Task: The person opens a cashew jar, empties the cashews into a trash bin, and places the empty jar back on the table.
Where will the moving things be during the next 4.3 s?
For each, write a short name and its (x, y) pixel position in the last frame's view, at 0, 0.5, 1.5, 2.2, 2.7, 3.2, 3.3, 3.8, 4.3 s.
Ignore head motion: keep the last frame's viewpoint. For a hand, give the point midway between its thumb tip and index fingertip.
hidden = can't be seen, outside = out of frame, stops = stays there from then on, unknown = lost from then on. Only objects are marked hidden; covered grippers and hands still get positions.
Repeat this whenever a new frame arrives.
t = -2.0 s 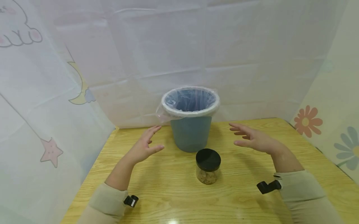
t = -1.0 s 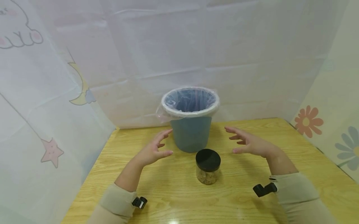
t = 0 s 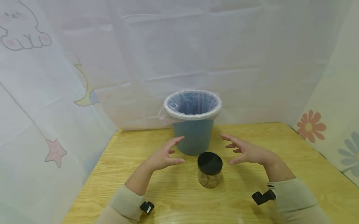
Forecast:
left hand: (187, 149) (193, 155) (197, 160) (200, 162) (201, 163) (203, 164) (203, 164) (205, 164) (208, 163)
right hand: (229, 147) (226, 152) (223, 156) (220, 160) (219, 160) (217, 161) stops

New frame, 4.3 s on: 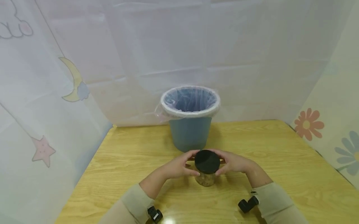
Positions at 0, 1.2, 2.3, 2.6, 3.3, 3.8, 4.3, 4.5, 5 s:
clear cashew jar: (206, 176) (205, 175) (205, 172) (205, 172) (206, 168) (206, 165) (206, 162) stops
black jar lid: (207, 161) (206, 160) (206, 156) (205, 155) (205, 151) (204, 148) (203, 145) stops
left hand: (205, 163) (207, 162) (206, 159) (205, 158) (205, 155) (205, 153) (204, 150) stops
right hand: (214, 162) (213, 162) (213, 159) (213, 157) (213, 154) (211, 154) stops

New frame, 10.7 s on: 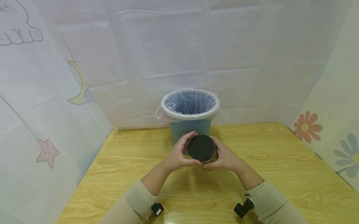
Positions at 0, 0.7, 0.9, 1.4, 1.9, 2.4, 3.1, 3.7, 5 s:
clear cashew jar: (208, 162) (210, 163) (210, 166) (210, 171) (210, 173) (209, 172) (209, 167) (208, 162) (209, 170)
black jar lid: (201, 147) (206, 148) (206, 150) (206, 155) (205, 157) (205, 156) (204, 151) (204, 147) (204, 154)
left hand: (201, 147) (199, 147) (199, 147) (201, 151) (204, 155) (205, 156) (205, 152) (204, 147) (200, 151)
right hand: (208, 153) (212, 154) (213, 155) (213, 159) (213, 161) (212, 160) (211, 157) (210, 152) (211, 159)

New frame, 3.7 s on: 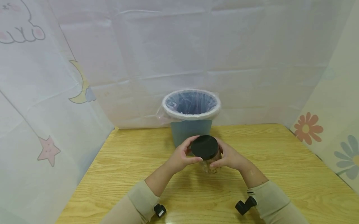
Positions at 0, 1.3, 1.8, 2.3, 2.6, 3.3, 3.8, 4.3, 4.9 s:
clear cashew jar: (209, 162) (210, 170) (209, 172) (208, 172) (209, 171) (208, 164) (207, 161) (208, 162) (210, 166)
black jar lid: (205, 147) (205, 154) (203, 156) (203, 156) (203, 155) (202, 149) (201, 146) (202, 147) (206, 150)
right hand: (211, 152) (212, 159) (211, 160) (210, 160) (210, 159) (208, 155) (208, 152) (209, 153) (213, 156)

